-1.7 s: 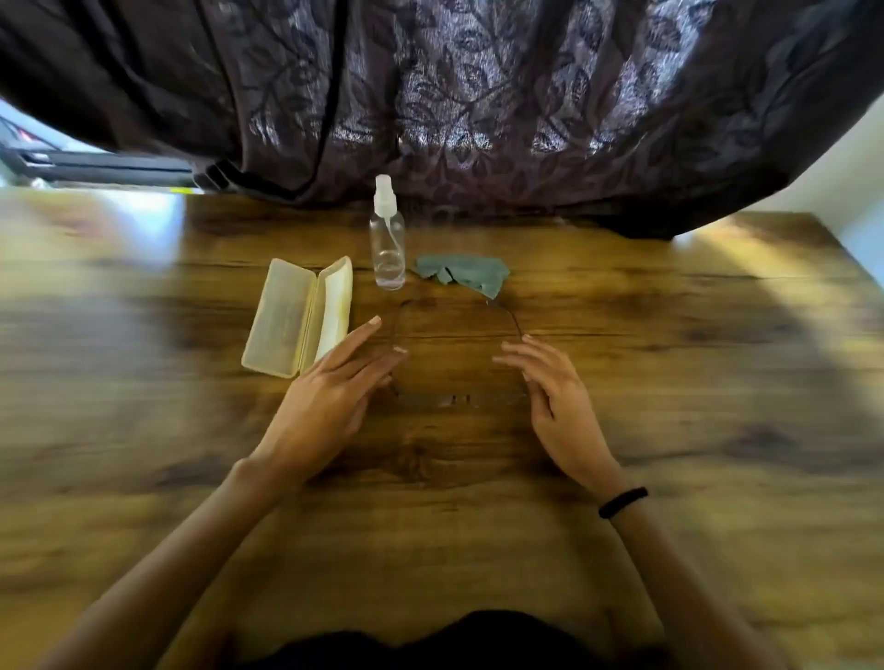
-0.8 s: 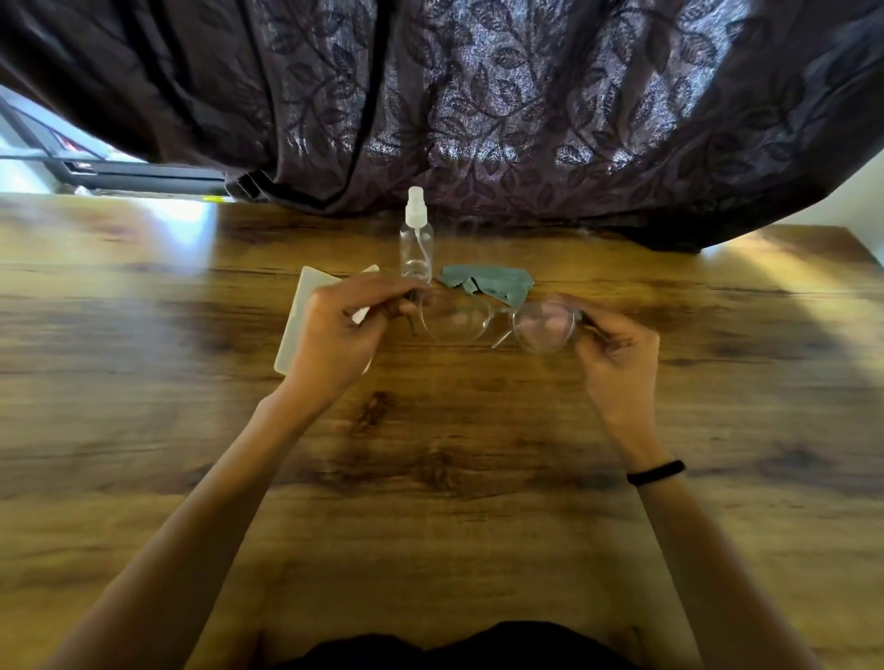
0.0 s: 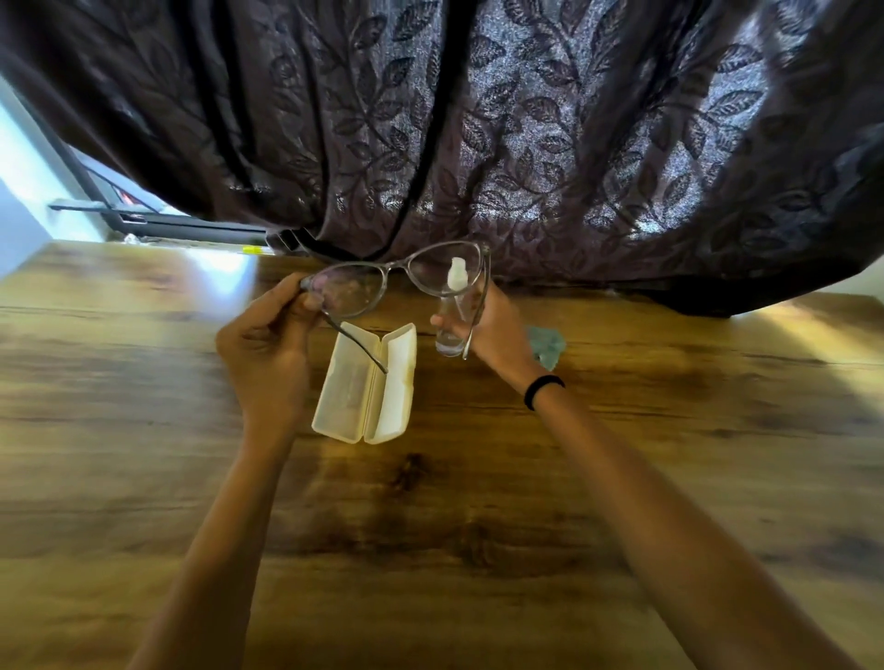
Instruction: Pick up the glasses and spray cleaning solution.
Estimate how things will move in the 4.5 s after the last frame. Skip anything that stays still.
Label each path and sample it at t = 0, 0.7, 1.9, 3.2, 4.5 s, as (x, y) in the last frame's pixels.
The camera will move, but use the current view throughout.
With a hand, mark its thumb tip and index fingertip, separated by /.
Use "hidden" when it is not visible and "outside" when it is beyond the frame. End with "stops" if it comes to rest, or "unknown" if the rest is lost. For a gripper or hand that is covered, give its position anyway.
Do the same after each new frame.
clear-framed eyeglasses: (396, 264) (470, 258) (520, 273) (525, 274) (519, 269)
clear spray bottle with white nozzle: (454, 312) (612, 281) (548, 352) (591, 344) (615, 358)
left hand: (315, 293)/(290, 261) (388, 289)/(370, 250) (433, 279)/(441, 257) (434, 280)/(444, 258) (423, 285)/(432, 254)
right hand: (430, 314)/(451, 285) (591, 265)/(657, 205) (505, 330)/(513, 273) (549, 309)/(576, 243) (576, 346)/(616, 323)

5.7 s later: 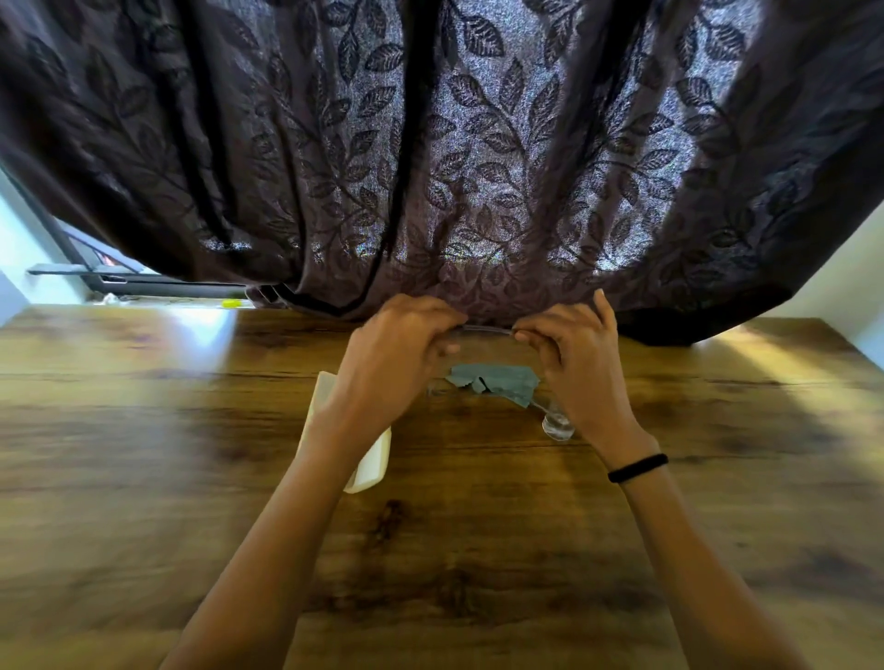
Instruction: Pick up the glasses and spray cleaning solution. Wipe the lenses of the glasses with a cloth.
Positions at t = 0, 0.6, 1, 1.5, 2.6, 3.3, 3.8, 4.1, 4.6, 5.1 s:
clear-framed eyeglasses: (483, 332) (431, 365) (456, 341) (467, 338) (470, 341) (457, 340) (444, 339) (433, 339) (430, 337) (443, 341)
clear spray bottle with white nozzle: (559, 419) (559, 419) (574, 395) (514, 394) (563, 375) (584, 388) (573, 381) stops
green cleaning cloth: (496, 380) (496, 380) (496, 380) (496, 380) (496, 380) (496, 380) (496, 380) (463, 372) (475, 382) (462, 372)
left hand: (452, 330)/(466, 307) (414, 335)/(404, 310) (428, 352)/(416, 335) (429, 362)/(423, 350) (424, 361)/(422, 349) (410, 359)/(408, 350) (405, 362)/(397, 356) (394, 362)/(385, 356) (391, 360)/(381, 354) (403, 363)/(393, 357)
right hand: (522, 325)/(514, 329) (580, 351)/(586, 318) (554, 381)/(606, 326) (470, 394)/(480, 324) (528, 357)/(546, 297) (554, 383)/(604, 327) (526, 333)/(517, 316) (485, 373)/(482, 370) (478, 371)/(490, 372) (476, 351)/(479, 345)

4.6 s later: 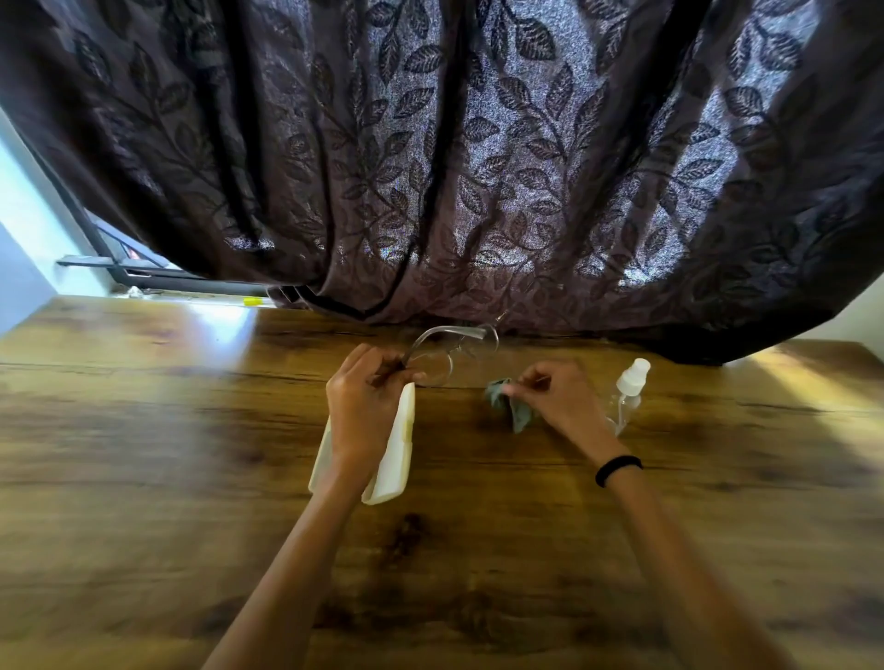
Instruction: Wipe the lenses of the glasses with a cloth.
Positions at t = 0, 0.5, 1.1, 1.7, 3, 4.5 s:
clear-framed eyeglasses: (457, 348) (470, 353) (471, 346) (472, 351) (489, 347) (479, 345)
green cleaning cloth: (508, 401) (504, 395) (474, 387) (456, 380) (482, 376) (464, 376)
left hand: (416, 370)/(406, 364) (429, 374)/(419, 368) (429, 370)/(430, 360) (424, 371)/(422, 360) (440, 371)/(440, 354) (419, 367)/(422, 350)
right hand: (503, 384)/(515, 386) (506, 366)/(508, 360) (472, 367)/(471, 344) (469, 388)/(448, 372) (476, 390)/(481, 377) (469, 386)/(454, 364)

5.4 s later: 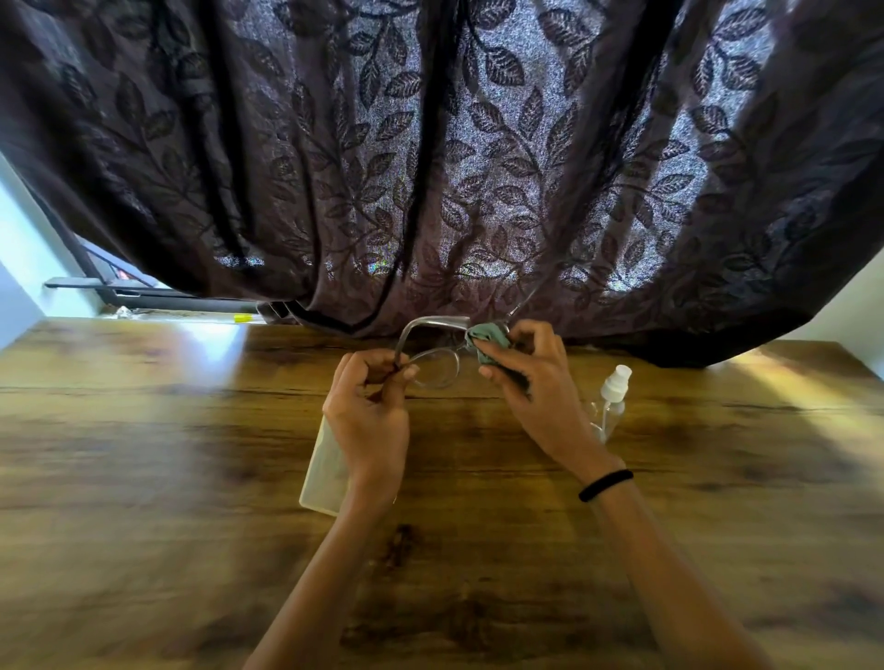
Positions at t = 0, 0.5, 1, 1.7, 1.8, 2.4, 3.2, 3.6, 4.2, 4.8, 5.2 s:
clear-framed eyeglasses: (464, 348) (472, 346) (468, 345) (473, 343) (470, 341) (479, 339) (473, 349) (459, 338) (486, 346) (502, 349) (502, 342)
green cleaning cloth: (490, 343) (505, 334) (494, 338) (510, 336) (503, 339) (509, 326) (498, 354) (529, 427) (521, 459) stops
left hand: (408, 367)/(401, 356) (416, 364)/(411, 353) (414, 361)/(409, 350) (418, 363)/(409, 351) (417, 361)/(408, 349) (424, 357)/(418, 345) (424, 363)/(417, 350) (409, 357)/(400, 347) (429, 366)/(422, 355) (458, 386)/(448, 365) (432, 381)/(382, 375)
right hand: (482, 368)/(477, 335) (498, 361)/(503, 327) (498, 363)/(487, 332) (516, 355)/(508, 333) (510, 357)/(497, 333) (506, 351)/(508, 318) (500, 367)/(492, 329) (520, 424)/(524, 395) (545, 350)/(543, 315) (523, 337)/(527, 314) (483, 350)/(510, 306)

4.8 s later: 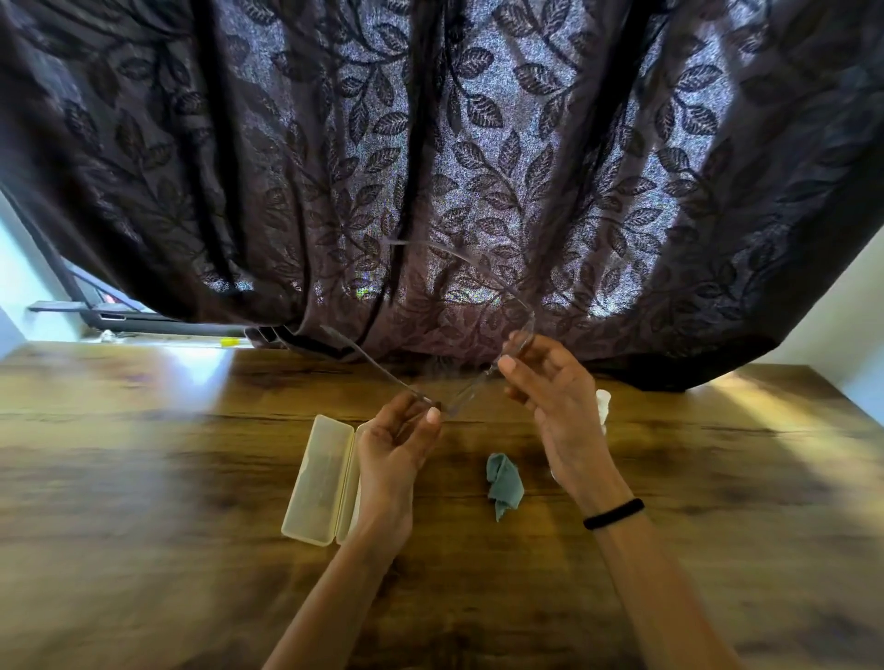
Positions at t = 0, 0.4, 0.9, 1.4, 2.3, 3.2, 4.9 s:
clear-framed eyeglasses: (485, 374) (485, 368) (449, 381) (425, 378) (435, 376) (419, 375) hidden
left hand: (442, 411)/(433, 390) (417, 406)/(368, 400) (475, 402)/(482, 381) (434, 383)/(437, 369) (444, 377)/(445, 370) (424, 372)/(429, 365) unknown
right hand: (505, 363)/(509, 340) (466, 376)/(492, 333) (435, 406)/(447, 340) (504, 413)/(502, 400) (467, 399)/(454, 366) (495, 399)/(473, 370) unknown

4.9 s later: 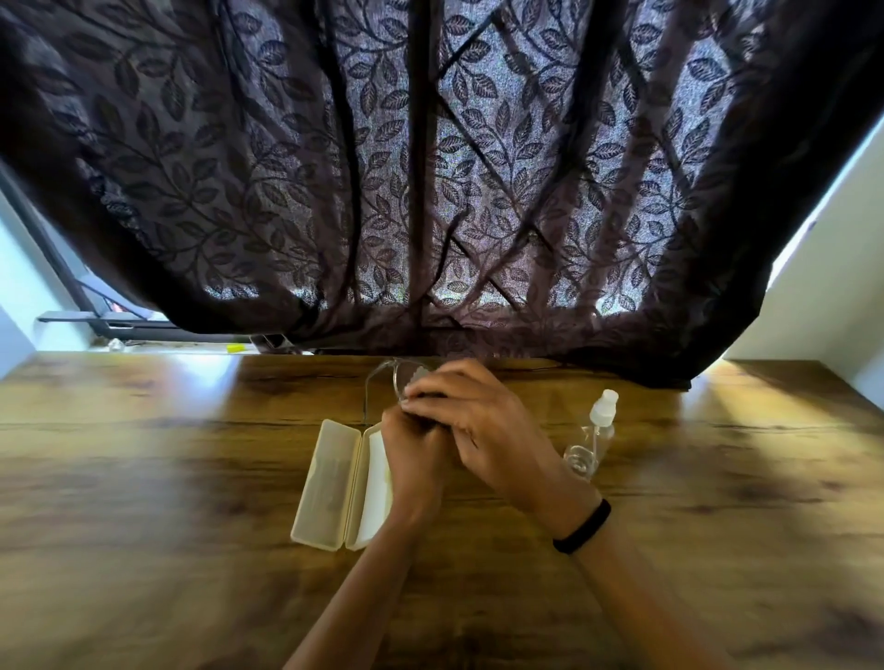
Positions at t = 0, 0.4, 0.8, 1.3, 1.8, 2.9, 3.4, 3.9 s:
clear-framed eyeglasses: hidden hidden hidden (416, 359) (418, 354) (389, 330) (408, 344) (390, 333)
green cleaning cloth: hidden (452, 396) (448, 379) (513, 387) (498, 393) (500, 413) (492, 375) (492, 420)

